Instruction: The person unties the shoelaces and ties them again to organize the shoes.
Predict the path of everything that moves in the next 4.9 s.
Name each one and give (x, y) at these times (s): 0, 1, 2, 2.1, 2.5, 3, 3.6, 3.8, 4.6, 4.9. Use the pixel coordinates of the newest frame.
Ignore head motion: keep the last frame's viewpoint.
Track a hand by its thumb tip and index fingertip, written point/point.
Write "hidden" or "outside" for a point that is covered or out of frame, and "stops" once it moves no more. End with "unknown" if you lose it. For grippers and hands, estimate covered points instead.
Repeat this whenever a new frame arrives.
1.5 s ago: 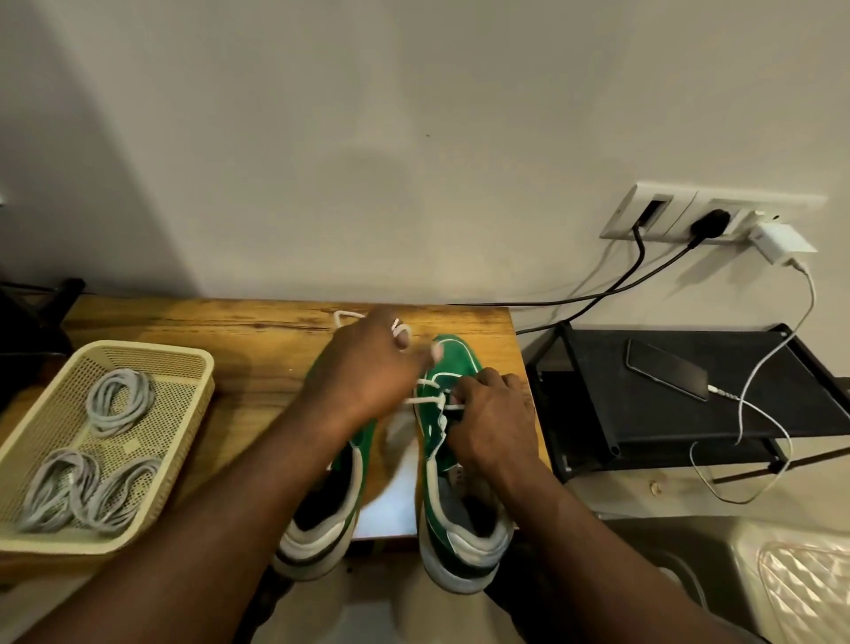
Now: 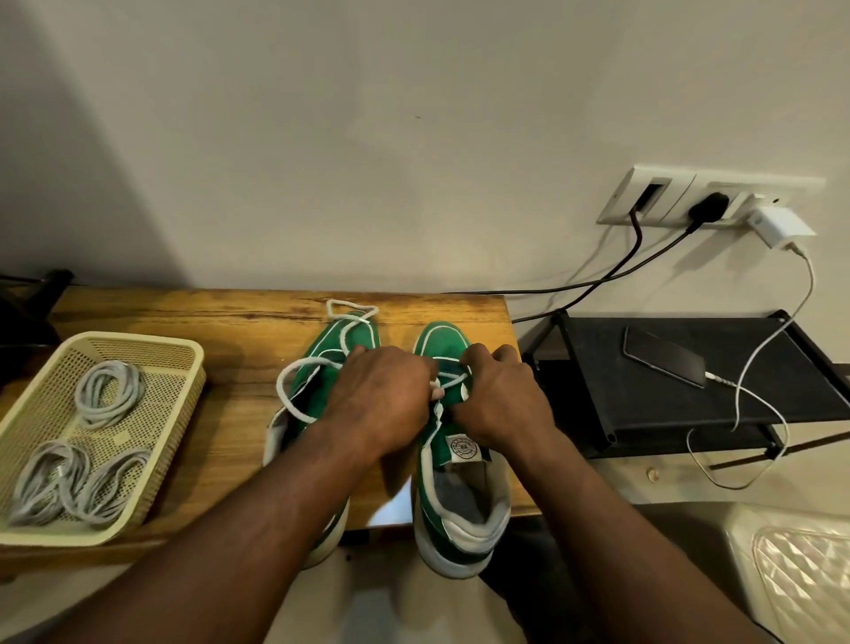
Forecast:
white shoelace: (436, 382) (425, 395) (429, 378) (431, 382) (442, 383) (443, 386) (432, 382) (392, 395) (368, 378) (366, 378)
left hand: (436, 384)/(430, 382) (419, 377)/(417, 380) (461, 302)/(477, 304) (464, 306)/(477, 313) (452, 315)/(476, 319) (465, 327)/(500, 311) (427, 272)/(427, 283) (394, 254)/(411, 251) (460, 388)/(464, 383) (457, 388)/(464, 384)
right hand: (443, 404)/(466, 353) (465, 398)/(480, 395) (452, 319)/(462, 255) (455, 321)/(454, 265) (455, 344)/(451, 311) (470, 327)/(467, 345) (459, 393)/(468, 379) (410, 370)/(405, 360) (497, 414)/(477, 397) (502, 411)/(478, 402)

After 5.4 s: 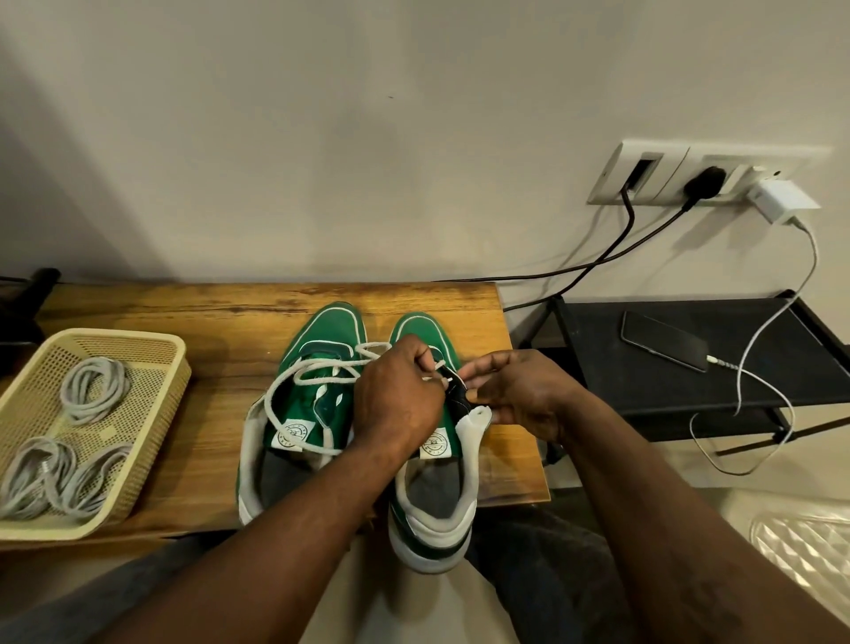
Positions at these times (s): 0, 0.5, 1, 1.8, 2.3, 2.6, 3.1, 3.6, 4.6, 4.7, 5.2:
green and white sneaker: (434, 445) (435, 444) (433, 444) (430, 443) (423, 442) (423, 441) (423, 442) (424, 444) (421, 439) stops
white shoelace: (348, 368) (352, 368) (351, 365) (355, 363) (361, 356) (361, 356) (358, 359) (427, 370) (436, 367) stops
left hand: (433, 377)/(430, 372) (433, 378)/(434, 368) (431, 374)/(424, 369) (429, 373)/(425, 368) (436, 371)/(437, 361) (437, 374)/(431, 371) (411, 375)/(431, 366) (423, 374)/(424, 366) (456, 389)/(427, 378) (448, 389)/(427, 384) (430, 380)/(404, 367)
right hand: (478, 397)/(460, 382) (474, 384)/(461, 379) (458, 380)/(453, 377) (449, 379)/(452, 382) (455, 383)/(453, 373) (454, 379)/(451, 376) (445, 383)/(447, 380) (447, 381)/(446, 377) (462, 370)/(452, 359) (446, 377)/(449, 378) (448, 355)/(450, 377)

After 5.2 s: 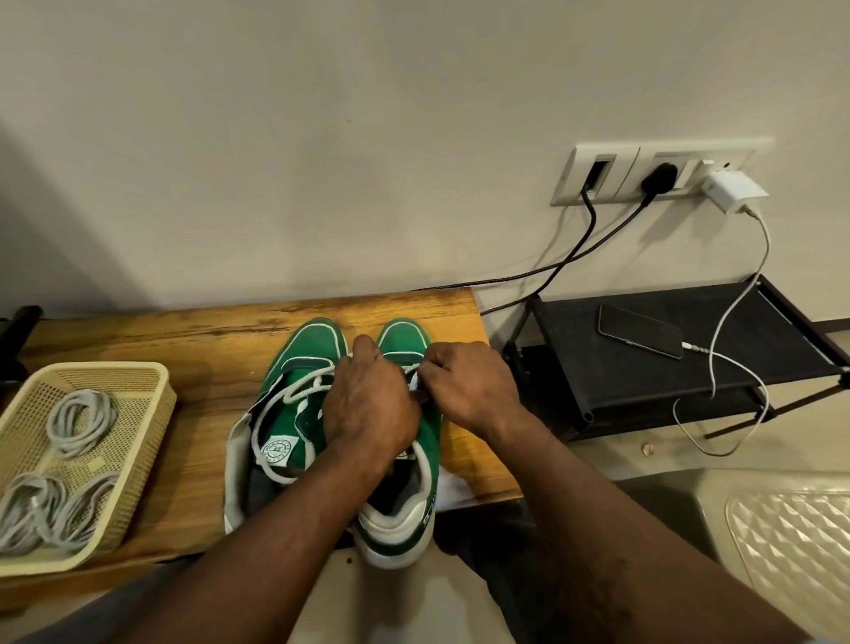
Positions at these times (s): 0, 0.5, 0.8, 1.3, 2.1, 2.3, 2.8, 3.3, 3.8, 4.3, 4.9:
white shoelace: (409, 372) (415, 381) (405, 378) (436, 387) (436, 355) (442, 382) (408, 377) (403, 375) (407, 375) (400, 373) (396, 369)
left hand: (409, 387)/(384, 376) (419, 391)/(393, 391) (408, 387)/(390, 396) (422, 391)/(387, 400) (420, 390)/(392, 419) (423, 390)/(394, 420) (415, 389)/(390, 417) (363, 381)/(359, 381) (395, 365)/(360, 391) (350, 373)/(347, 379) (365, 305)/(377, 304)
right hand: (425, 361)/(429, 383) (440, 377)/(455, 347) (416, 374)/(425, 386) (472, 359)/(475, 368) (446, 316)/(447, 344) (459, 362)/(456, 354) (420, 369)/(417, 384) (426, 372)/(432, 392) (430, 366)/(430, 382) (430, 374)/(436, 394) (415, 313)/(420, 332)

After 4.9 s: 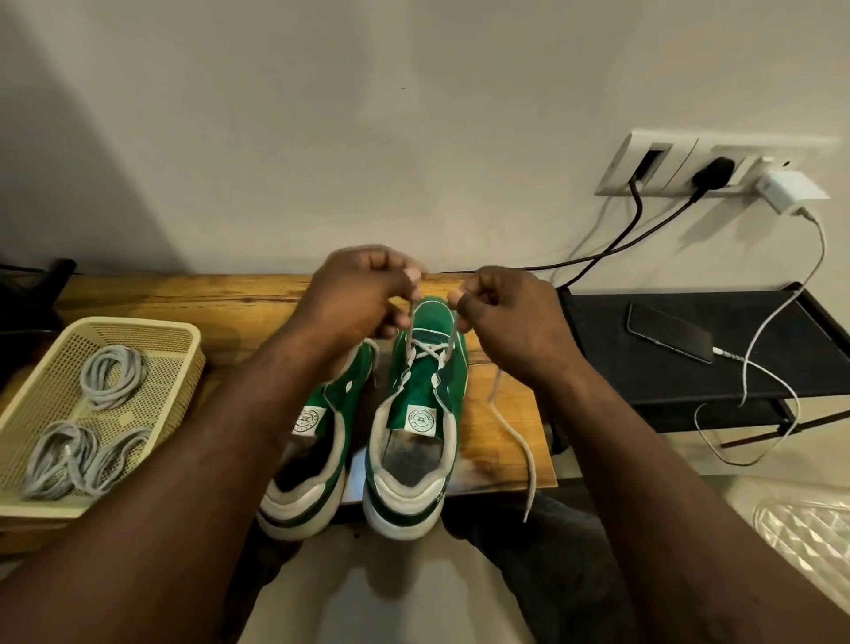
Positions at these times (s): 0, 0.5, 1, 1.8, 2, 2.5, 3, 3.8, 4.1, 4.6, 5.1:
white shoelace: (432, 348) (431, 337) (418, 315) (397, 320) (420, 314) (417, 332) (420, 342) (406, 330) stops
left hand: (406, 280)/(418, 280) (392, 228)/(415, 224) (397, 251)/(402, 270) (375, 272)/(380, 292) (412, 313)/(411, 246) (395, 378)/(398, 366) (376, 375)/(367, 380) (375, 374)/(392, 364) (378, 373)/(392, 361) (390, 359)/(383, 368) (378, 375)/(385, 371)
right hand: (455, 293)/(459, 312) (482, 258)/(471, 245) (474, 259)/(469, 255) (496, 250)/(468, 254) (503, 245)/(481, 230) (426, 321)/(423, 326) (447, 388)/(446, 387) (416, 371)/(408, 369) (413, 371)/(408, 368) (402, 378)/(405, 384) (399, 379)/(400, 386)

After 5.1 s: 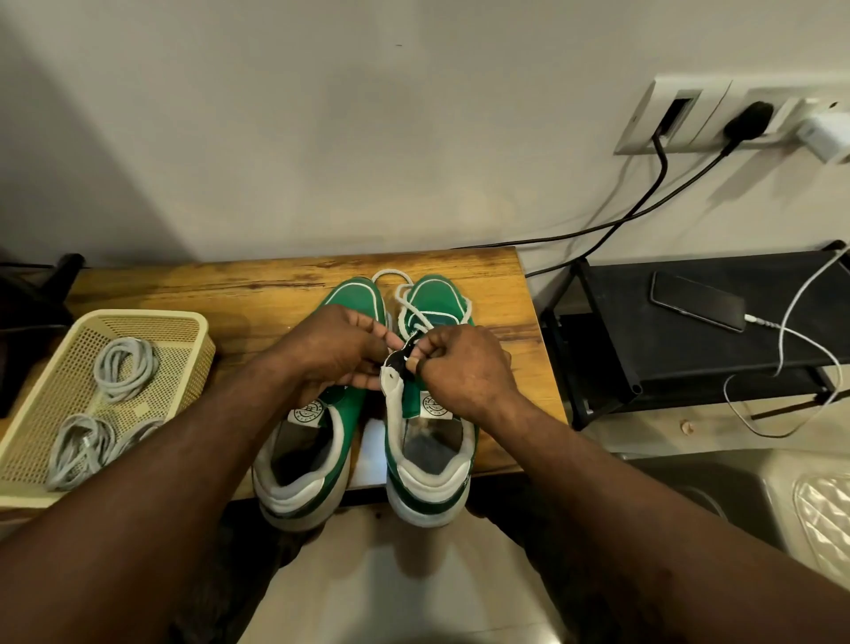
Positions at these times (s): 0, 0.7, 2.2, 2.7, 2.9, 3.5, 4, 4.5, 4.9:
white shoelace: (413, 312) (410, 311) (423, 317) (427, 317) (428, 317) (430, 318) (413, 315) stops
right hand: (411, 360)/(412, 367) (421, 355)/(417, 359) (507, 361)/(488, 354) (512, 370)/(492, 365) (511, 366)/(492, 364) (493, 348)/(477, 329) (436, 357)/(428, 362) (431, 367)/(425, 365) (423, 368)/(429, 364)

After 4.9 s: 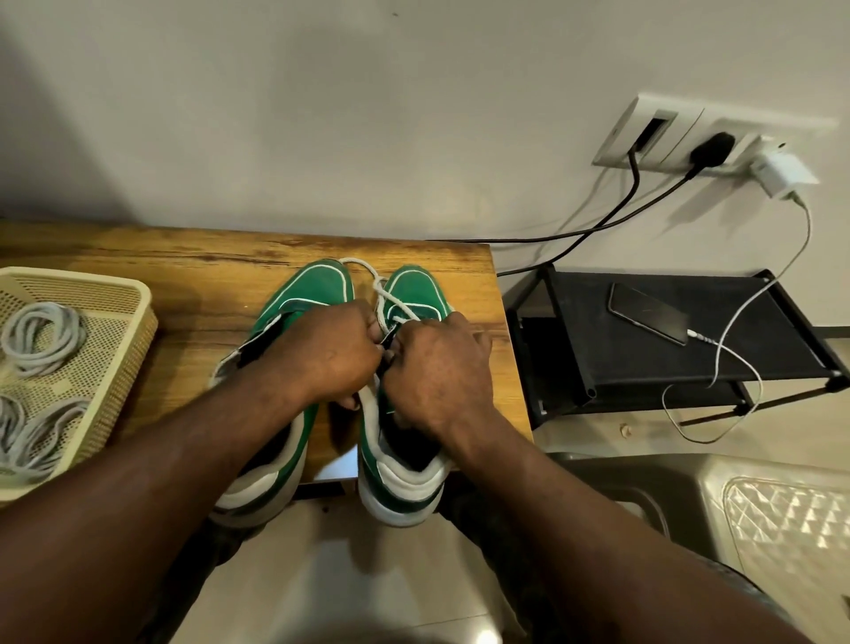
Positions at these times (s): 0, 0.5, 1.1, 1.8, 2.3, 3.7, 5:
green and white sneaker: (409, 397) (405, 401) (405, 404) (407, 400) (404, 401) (391, 383) (416, 407)
white shoelace: (393, 303) (390, 309) (402, 307) (396, 303) (388, 304) (399, 301) (413, 315)
left hand: (376, 342)/(381, 343) (368, 369)/(364, 365) (380, 358)/(381, 353) (354, 350)/(373, 346) (362, 341)/(367, 355) (394, 324)/(370, 330) (434, 340)/(413, 358)
right hand: (393, 360)/(399, 355) (391, 360)/(392, 360) (395, 347)/(399, 362) (388, 356)/(409, 335) (379, 356)/(399, 344) (425, 334)/(438, 311) (443, 302)/(464, 342)

